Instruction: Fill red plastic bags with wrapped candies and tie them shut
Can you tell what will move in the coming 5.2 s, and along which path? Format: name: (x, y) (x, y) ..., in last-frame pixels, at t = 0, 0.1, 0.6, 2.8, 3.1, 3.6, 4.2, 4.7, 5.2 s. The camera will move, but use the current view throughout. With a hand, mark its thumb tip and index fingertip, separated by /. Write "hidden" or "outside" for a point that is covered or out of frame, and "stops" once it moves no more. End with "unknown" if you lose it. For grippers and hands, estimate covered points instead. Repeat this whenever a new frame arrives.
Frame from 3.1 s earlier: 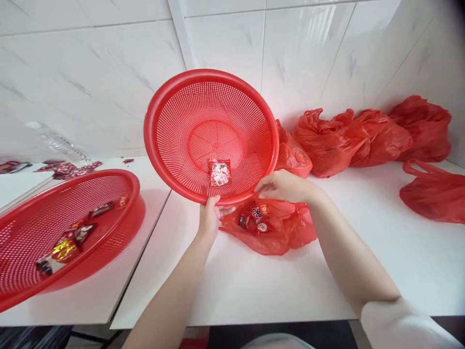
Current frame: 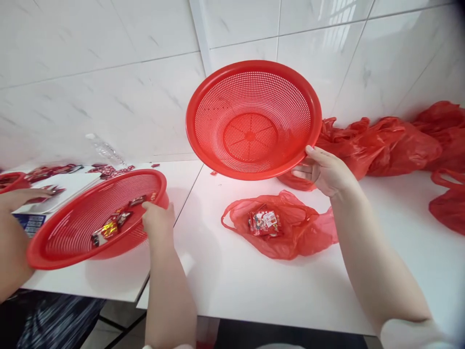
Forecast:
red plastic colander: (253, 121) (250, 121) (269, 107) (106, 230) stops
red plastic colander: (102, 219) (109, 211) (180, 184) (219, 168) stops
red plastic bag: (280, 226) (280, 226) (280, 226) (292, 222) (269, 225) (272, 219) (263, 213) (269, 210) (268, 210)
bunch of red wrapped candies: (126, 212) (132, 208) hidden (231, 164) stops
gold and white wrapped candies: (106, 232) (113, 223) hidden (216, 166) stops
left hand: (171, 203)/(150, 205) (171, 203)/(150, 203) (195, 193)/(177, 192) (233, 211)/(223, 215) (234, 209)/(236, 211) (209, 212)/(203, 215) (221, 202)/(222, 202) (212, 222)/(217, 202) (246, 196)/(247, 193)
right hand: (304, 147)/(300, 150) (304, 146)/(300, 149) (322, 138)/(316, 140) (231, 222)/(226, 196) (305, 223)/(307, 220) (329, 199)/(323, 183) (305, 202)/(300, 193) (362, 213)/(350, 196) (284, 192)/(281, 188)

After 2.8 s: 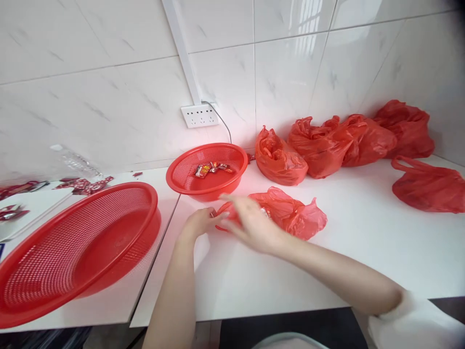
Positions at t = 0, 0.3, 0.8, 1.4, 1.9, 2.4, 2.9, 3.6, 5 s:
red plastic bag: (282, 215) (261, 222) (263, 213) (254, 210) (260, 207) (259, 207) (262, 213) stops
left hand: (225, 213)/(216, 218) (226, 210)/(229, 212) (202, 215)/(195, 219) (213, 204)/(213, 205) (206, 225)/(208, 205) (237, 196)/(238, 194) (237, 198)/(250, 198) (262, 213)/(260, 205) (250, 206)/(249, 206)
right hand: (224, 222)/(217, 198) (294, 216)/(296, 214) (311, 190)/(305, 176) (291, 196)/(287, 187) (340, 200)/(329, 186) (272, 189)/(269, 185) (290, 181)/(271, 184) (267, 203)/(263, 199) (264, 205)/(263, 204)

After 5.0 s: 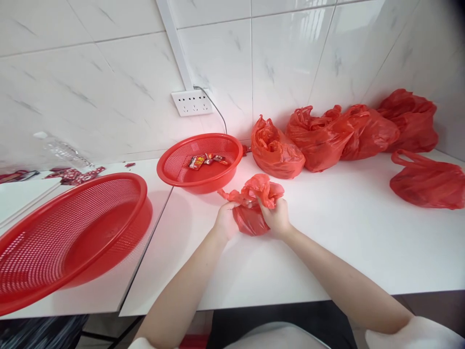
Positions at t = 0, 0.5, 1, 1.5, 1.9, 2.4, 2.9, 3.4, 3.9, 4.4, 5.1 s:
red plastic bag: (253, 207) (242, 225) (246, 219) (250, 213) (249, 218) (249, 214) (238, 209) (240, 208) (235, 207) (234, 206) (237, 213)
left hand: (242, 200)/(241, 200) (240, 206)/(244, 211) (258, 215)/(253, 213) (268, 213)/(264, 209) (243, 197)/(257, 191) (246, 197)/(253, 200) (250, 211)/(243, 207) (253, 206)/(250, 212) (249, 204)/(243, 207) (244, 203)/(238, 201) (251, 216)/(249, 207)
right hand: (257, 199)/(256, 198) (245, 227)/(235, 225) (245, 226)/(248, 218) (253, 211)/(253, 206) (259, 196)/(254, 194) (277, 192)/(274, 187) (254, 217)/(251, 209) (259, 201)/(256, 202) (255, 213)/(249, 215) (253, 216)/(245, 218) (262, 221)/(245, 200)

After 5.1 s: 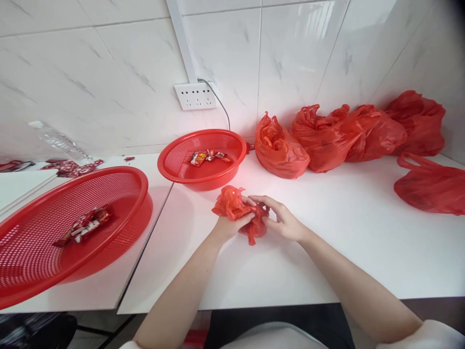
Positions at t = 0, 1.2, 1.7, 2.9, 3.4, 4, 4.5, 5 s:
red plastic bag: (243, 212) (245, 218) (249, 220) (334, 191) (431, 189) stops
stuffed red plastic bag: (280, 150) (280, 150) (280, 150) (280, 150) (280, 150) (275, 154) (278, 148) (280, 160)
left hand: (255, 215)/(253, 206) (253, 204)/(248, 211) (257, 216)/(259, 214) (247, 202)/(249, 205) (248, 205)/(248, 207) (245, 203)/(246, 207) (245, 201)/(246, 205) (275, 178)/(273, 175)
right hand: (267, 220)/(250, 199) (263, 210)/(256, 210) (268, 198)/(271, 198) (360, 198)/(350, 190) (294, 142)/(284, 144) (285, 166)/(278, 168) (274, 153)/(268, 155) (276, 177)/(277, 179)

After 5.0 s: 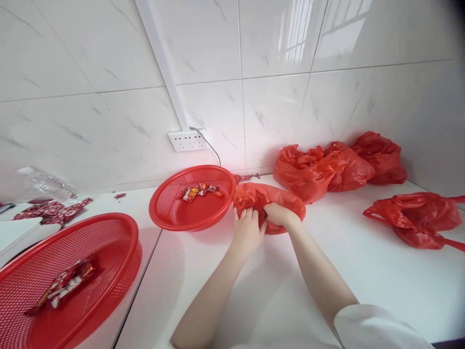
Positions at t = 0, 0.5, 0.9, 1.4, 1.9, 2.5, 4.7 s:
red plastic bag: hidden hidden (261, 199) (236, 214) (229, 216) (238, 204) (237, 257)
stuffed red plastic bag: (269, 206) (271, 191) (271, 181) (265, 194) (266, 190) stops
left hand: (266, 222)/(263, 217) (259, 222)/(257, 208) (264, 219)/(243, 182) (230, 198)/(232, 193) (227, 197)/(228, 208) (195, 198)/(194, 201) (219, 232)/(217, 236)
right hand: (267, 217)/(268, 221) (295, 176)/(285, 174) (269, 203)/(270, 209) (266, 198)/(267, 200) (248, 210)/(245, 198) (282, 194)/(287, 206) (257, 253)/(245, 233)

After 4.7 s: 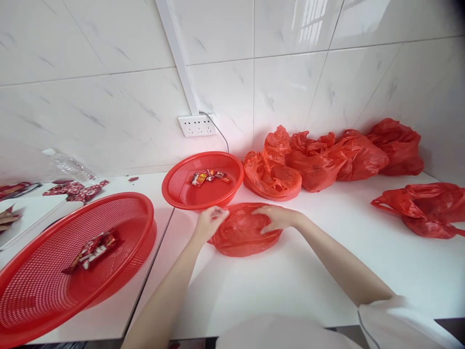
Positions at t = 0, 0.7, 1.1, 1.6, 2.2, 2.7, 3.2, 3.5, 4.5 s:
red plastic colander: (203, 180) (204, 169) (219, 163) (240, 160) (219, 161) (214, 160) (208, 158) (204, 154) (211, 158)
bunch of red wrapped candies: (214, 175) (218, 158) (242, 186) (245, 194) (240, 189) (238, 187) (233, 186) (228, 184) (233, 191)
gold and white wrapped candies: (199, 179) (206, 156) (240, 193) (243, 187) (257, 193) (253, 195) (254, 216) (250, 220) (250, 220)
left hand: (227, 211)/(225, 215) (214, 210)/(214, 209) (223, 212)/(223, 211) (234, 215)/(232, 210) (223, 211)/(224, 208) (221, 210)/(222, 210) (217, 210)/(217, 206) (216, 210)/(212, 202) (216, 209)/(213, 204)
right hand: (262, 232)/(251, 215) (256, 194)/(253, 196) (250, 199)/(246, 195) (245, 190)/(246, 181) (254, 175)/(249, 185) (261, 173)/(254, 190) (242, 197)/(259, 207) (253, 202)/(258, 209) (244, 212)/(243, 213)

